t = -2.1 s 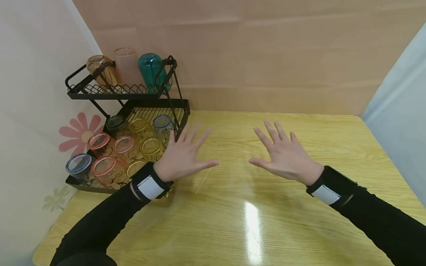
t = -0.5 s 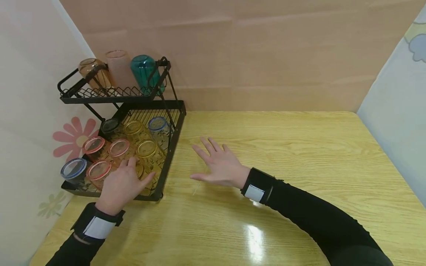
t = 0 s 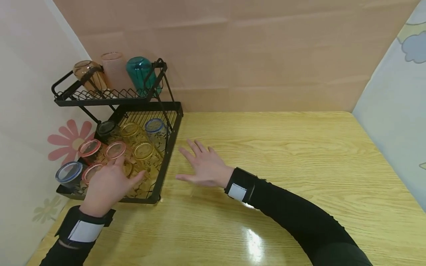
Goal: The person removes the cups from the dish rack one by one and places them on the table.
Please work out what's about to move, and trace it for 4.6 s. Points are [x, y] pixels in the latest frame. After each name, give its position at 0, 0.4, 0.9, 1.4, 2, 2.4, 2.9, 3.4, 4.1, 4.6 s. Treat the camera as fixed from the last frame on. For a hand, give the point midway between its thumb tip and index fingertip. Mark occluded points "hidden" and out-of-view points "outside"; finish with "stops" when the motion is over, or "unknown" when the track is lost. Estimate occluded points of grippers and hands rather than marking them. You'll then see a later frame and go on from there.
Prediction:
yellow glass cup: [135, 178] [126, 169] [133, 154] [172, 139] [213, 127] [221, 128] [219, 137] [223, 133] [217, 128] [217, 128]
left hand: [133, 167] [122, 159] [131, 144] [165, 127] [209, 122] [219, 122] [209, 142] [185, 152] [152, 134] [149, 131]
right hand: [179, 162] [177, 156] [178, 138] [205, 126] [231, 116] [237, 117] [233, 123] [227, 122] [217, 120] [218, 120]

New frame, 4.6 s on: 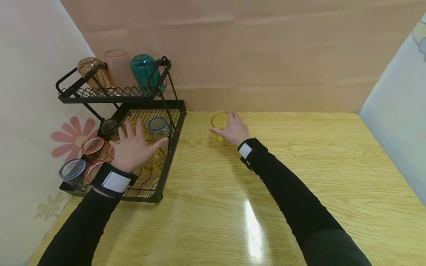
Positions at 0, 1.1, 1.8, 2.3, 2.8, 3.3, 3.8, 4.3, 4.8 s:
yellow glass cup: [154, 158] [155, 154] [153, 154] [150, 144] [168, 136] [197, 131] [221, 122] [230, 125] [231, 133]
left hand: [152, 129] [159, 141] [156, 142] [149, 129] [165, 126] [191, 120] [215, 112] [228, 115] [230, 128]

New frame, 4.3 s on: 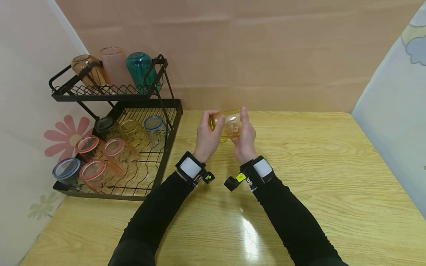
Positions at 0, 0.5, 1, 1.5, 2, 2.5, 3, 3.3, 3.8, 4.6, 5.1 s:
yellow glass cup: [226, 124] [227, 132] [235, 145] [238, 138] [244, 130] [244, 128] [248, 128] stops
left hand: [225, 114] [226, 127] [206, 147] [178, 133] [157, 125] [149, 117] [155, 112] [159, 112] [168, 117] [165, 118] [158, 111]
right hand: [244, 111] [244, 118] [236, 132] [239, 133] [247, 122] [245, 121] [246, 111] [245, 105] unknown

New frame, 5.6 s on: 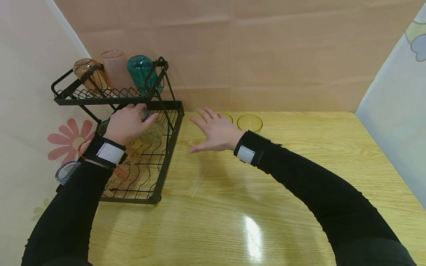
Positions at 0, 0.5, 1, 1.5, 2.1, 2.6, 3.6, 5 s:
pale blue glass cup: [150, 126] [138, 136] [135, 142] [155, 147] [187, 149] [197, 148] [257, 154] [275, 134]
left hand: [151, 110] [134, 121] [129, 128] [147, 137] [180, 141] [192, 139] [219, 158] [169, 132]
right hand: [191, 133] [182, 142] [176, 143] [178, 138] [199, 132] [209, 132] [252, 146] [272, 120]

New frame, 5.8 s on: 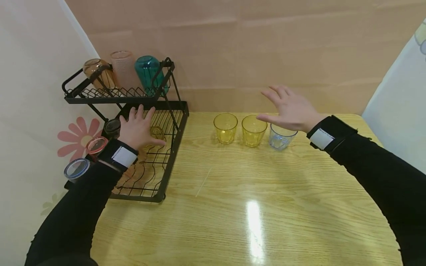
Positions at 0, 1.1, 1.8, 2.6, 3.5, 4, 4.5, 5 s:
yellow glass cup: [152, 138] [154, 139] [155, 140] [150, 127] [182, 142] [208, 140] [219, 142] [222, 143]
left hand: [160, 125] [164, 135] [162, 130] [155, 123] [178, 134] [200, 134] [213, 136] [218, 137]
right hand: [264, 103] [221, 128] unknown

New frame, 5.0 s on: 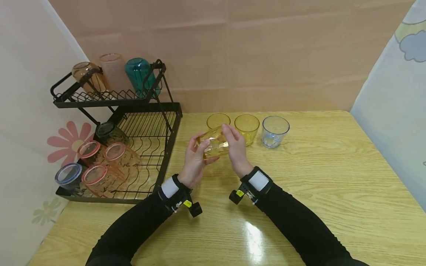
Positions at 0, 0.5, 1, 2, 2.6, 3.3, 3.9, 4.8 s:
yellow glass cup: [214, 143] [233, 147] [263, 151] [302, 140] [300, 136] stops
left hand: [211, 137] [213, 156] [183, 155] [131, 141] [116, 136] [127, 143] [133, 151] [126, 147]
right hand: [227, 125] [236, 130] [260, 140] [301, 131] [301, 117] [259, 111] unknown

